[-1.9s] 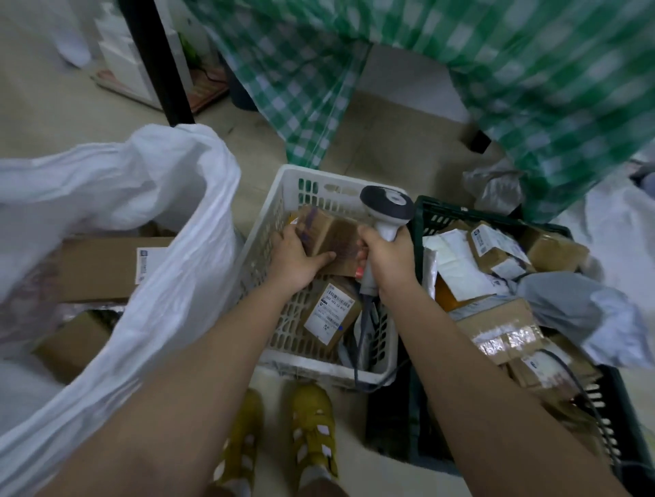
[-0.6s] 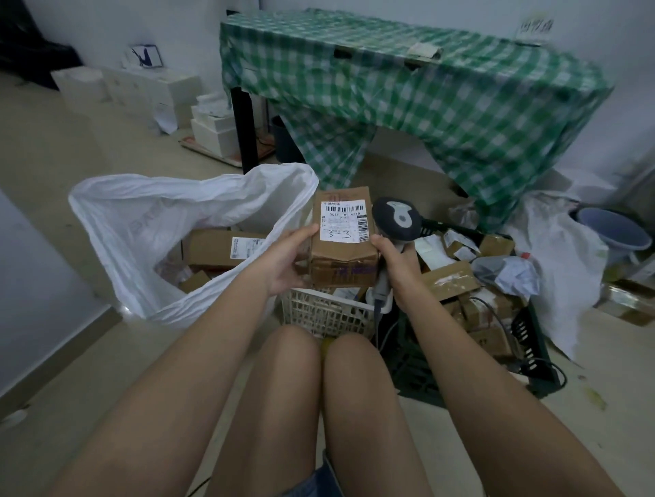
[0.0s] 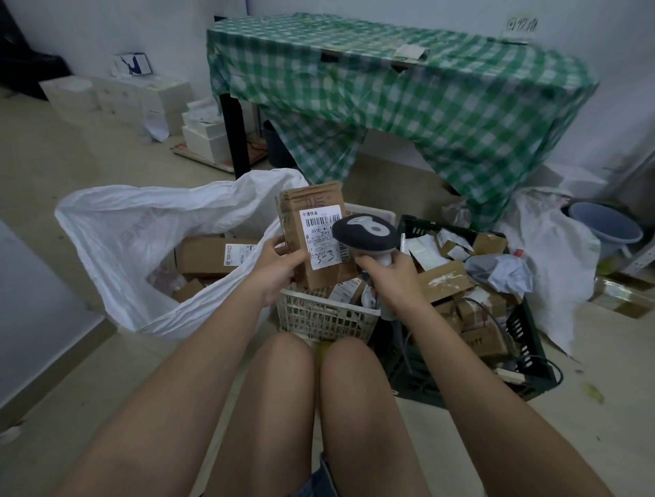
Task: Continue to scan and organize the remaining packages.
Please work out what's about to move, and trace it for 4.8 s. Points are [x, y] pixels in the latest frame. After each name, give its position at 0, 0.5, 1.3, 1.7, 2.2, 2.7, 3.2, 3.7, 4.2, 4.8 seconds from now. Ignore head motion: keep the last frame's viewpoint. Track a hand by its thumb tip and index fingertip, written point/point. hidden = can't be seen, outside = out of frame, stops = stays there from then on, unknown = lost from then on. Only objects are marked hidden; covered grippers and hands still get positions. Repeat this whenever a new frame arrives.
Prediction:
handheld barcode scanner: [368, 246] [369, 254] [326, 202] [360, 216] [398, 246] [379, 241] [377, 242] [368, 246] [411, 243] [400, 253]
taped cardboard box with red print: [318, 236] [319, 234] [212, 199] [201, 292] stops
flat cardboard box with blue dot: [346, 292] [346, 292] [346, 292] [346, 292] [346, 292] [351, 296] [346, 298] [338, 270] [360, 251] [341, 270]
left hand: [311, 253]/[294, 239] [313, 254]/[291, 236] [215, 213]/[171, 192] [258, 208]/[252, 189] [359, 257]/[354, 248] [361, 282]/[358, 274] [355, 299]/[342, 274] [342, 274]/[323, 256] [355, 241]/[327, 243] [330, 269]/[309, 272]
right hand: [358, 256]/[364, 260] [355, 269]/[359, 283] [314, 212]/[318, 215] [348, 223]/[351, 228] [387, 248]/[391, 247] [371, 247]/[373, 250] [370, 249]/[372, 252] [361, 252]/[363, 256] [393, 245]/[406, 245] [374, 258]/[384, 254]

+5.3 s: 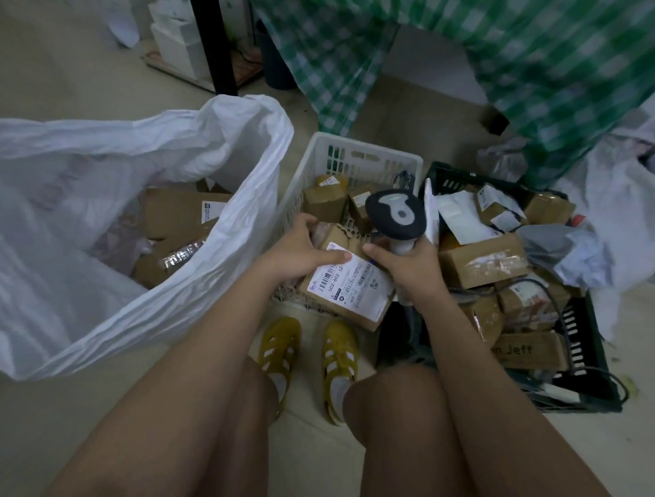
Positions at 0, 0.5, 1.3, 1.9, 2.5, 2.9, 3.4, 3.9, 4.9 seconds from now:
handheld barcode scanner: [397, 225] [377, 244] [392, 243] [385, 239] [385, 252] [387, 251] [420, 230] [376, 201] [399, 192]
flat cardboard box with blue dot: [349, 279] [337, 273] [346, 262] [341, 255] [341, 255] [341, 255] [352, 255] [217, 214] hidden
left hand: [349, 257]/[319, 219] [347, 241]/[330, 231] [335, 262]/[306, 230] [330, 254]/[302, 217] [331, 255]/[302, 220] [332, 256]/[302, 218] [343, 255]/[308, 205] [177, 224]/[95, 138] [348, 194]/[353, 188]
right hand: [362, 248]/[381, 236] [352, 260]/[376, 245] [363, 252]/[380, 248] [374, 249]/[378, 260] [377, 270]/[383, 281] [378, 268]/[384, 283] [402, 241]/[407, 251] [355, 216]/[364, 219] [386, 202]/[389, 206]

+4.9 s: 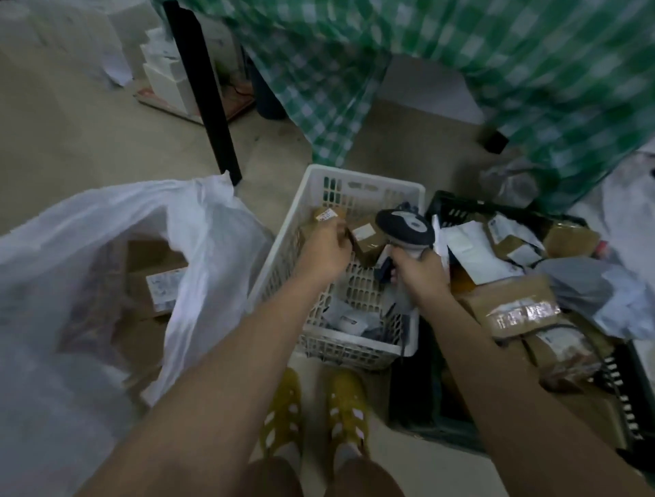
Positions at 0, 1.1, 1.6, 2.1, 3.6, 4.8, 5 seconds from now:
handheld barcode scanner: [405, 238] [381, 217] [396, 255] [390, 258] [371, 296] [318, 286] [320, 267]
cardboard box marked 5-2: [310, 232] [342, 238] [318, 273] [320, 260] [313, 281] [59, 476] [55, 320]
large white woven sack: [123, 307] [123, 307] [123, 307] [123, 307] [123, 307] [123, 307] [106, 343]
left hand: [347, 241]/[352, 232] [327, 256]/[320, 229] [317, 316]/[306, 265] [295, 265]/[291, 252] [282, 281]/[274, 260] [88, 416]/[82, 405] [108, 303]/[84, 294]
right hand: [391, 249]/[394, 253] [362, 217]/[370, 223] [355, 256]/[382, 246] [362, 273]/[377, 258] [367, 319]/[375, 303] [311, 308]/[323, 314] [308, 286]/[318, 286]

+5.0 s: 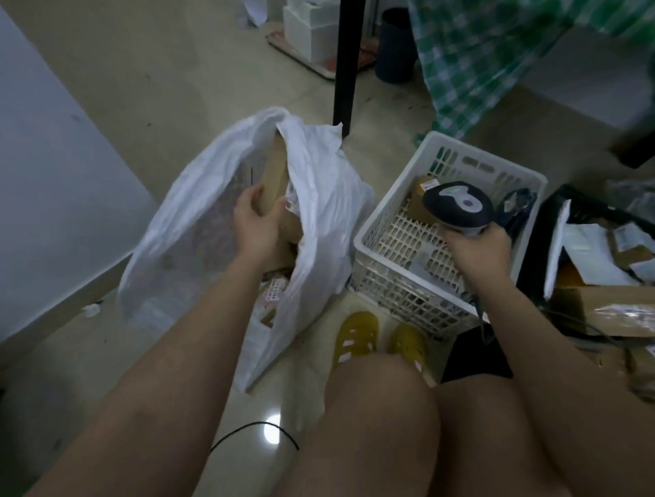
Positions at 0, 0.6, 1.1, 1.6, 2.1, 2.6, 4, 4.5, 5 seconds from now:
handheld barcode scanner: [460, 213] [401, 207] [364, 212] [429, 126] [461, 172] [536, 227] [523, 217] [534, 197] [584, 214]
cardboard box marked 5-2: [278, 190] [316, 239] [303, 244] [303, 244] [303, 244] hidden hidden hidden hidden
white plastic mailer: [435, 268] [435, 268] [435, 268] [435, 268] [435, 268] [435, 268] [479, 230] [501, 189] [495, 217]
large white woven sack: [246, 236] [258, 249] [252, 243] [333, 181] [331, 225] [328, 208] stops
left hand: [283, 197]/[263, 187] [299, 237]/[302, 229] [299, 168]/[301, 173] [352, 60]/[324, 43] [341, 140]/[337, 164] [484, 187]/[472, 208] [472, 197]/[465, 205] [487, 186]/[502, 190] [463, 189]/[462, 194]
right hand: [442, 228]/[451, 230] [386, 220]/[396, 216] [346, 228]/[363, 218] [397, 142]/[409, 132] [438, 184]/[441, 188] [517, 238]/[521, 246] [503, 225]/[507, 226] [493, 210]/[518, 191] [530, 225]/[540, 213]

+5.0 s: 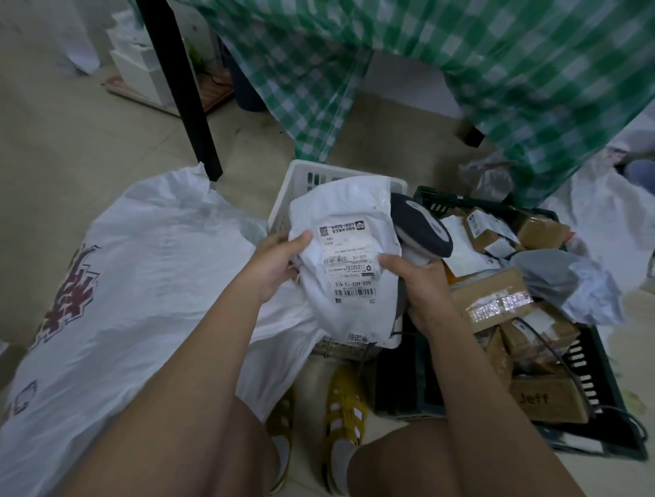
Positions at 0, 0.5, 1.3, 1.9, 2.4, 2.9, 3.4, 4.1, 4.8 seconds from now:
handheld barcode scanner: [419, 236] [421, 239] [423, 222] [439, 223] [452, 220] [378, 245] [385, 246] [398, 222] [350, 237]
white plastic mailer: [346, 258] [312, 226] [361, 256] [362, 198] [349, 251] [324, 219] [327, 216] [304, 211] [251, 256]
large white woven sack: [154, 313] [154, 313] [154, 313] [154, 313] [154, 313] [154, 313] [154, 313] [154, 313] [122, 363]
left hand: [310, 234]/[315, 237] [269, 211]/[266, 201] [379, 255]/[389, 245] [332, 163]/[324, 167] [307, 225]/[315, 221] [293, 220]/[298, 208] [293, 218]/[299, 204] [263, 217]/[270, 201] [202, 407]/[192, 366]
right hand: [378, 259]/[385, 241] [380, 253]/[392, 243] [387, 249]/[396, 221] [387, 232]/[412, 211] [416, 219]/[427, 221] [360, 257]/[366, 273] [367, 258]/[371, 266] [366, 227]/[382, 227] [321, 259]/[327, 262]

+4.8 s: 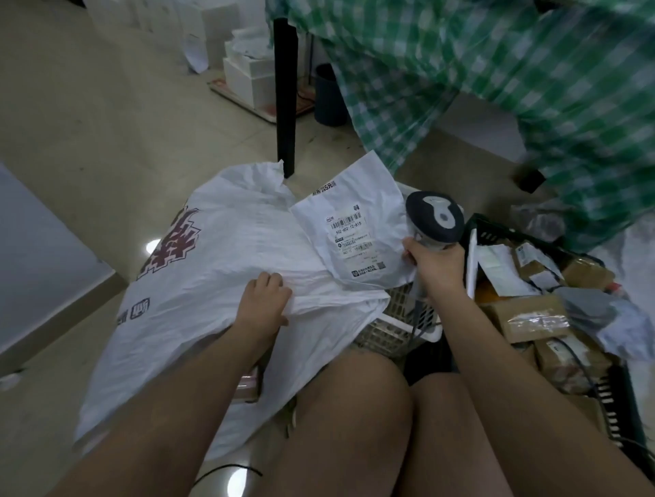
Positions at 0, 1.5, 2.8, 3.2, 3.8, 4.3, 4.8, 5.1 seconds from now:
handheld barcode scanner: [434, 226] [350, 234] [341, 202] [326, 191] [333, 191] [355, 133] [447, 82] [417, 128]
white plastic mailer: [354, 227] [291, 275] [267, 261] [259, 327] [274, 275] [274, 275] [274, 275] hidden
large white woven sack: [230, 292] [204, 310] [226, 297] [219, 292] [225, 296] [251, 228] [291, 189] [286, 194]
left hand: [277, 343]/[275, 310] [260, 210]/[272, 204] [254, 240]/[249, 240] [242, 310]/[255, 290] [210, 316]/[186, 299] [217, 150]/[218, 171] [264, 110]/[264, 118] [279, 129]/[277, 131]
right hand: [406, 240]/[413, 242] [333, 263]/[336, 259] [314, 224]/[327, 216] [304, 217]/[319, 203] [312, 215]/[329, 201] [327, 152]/[348, 143] [401, 105]/[428, 100] [370, 131]/[407, 129]

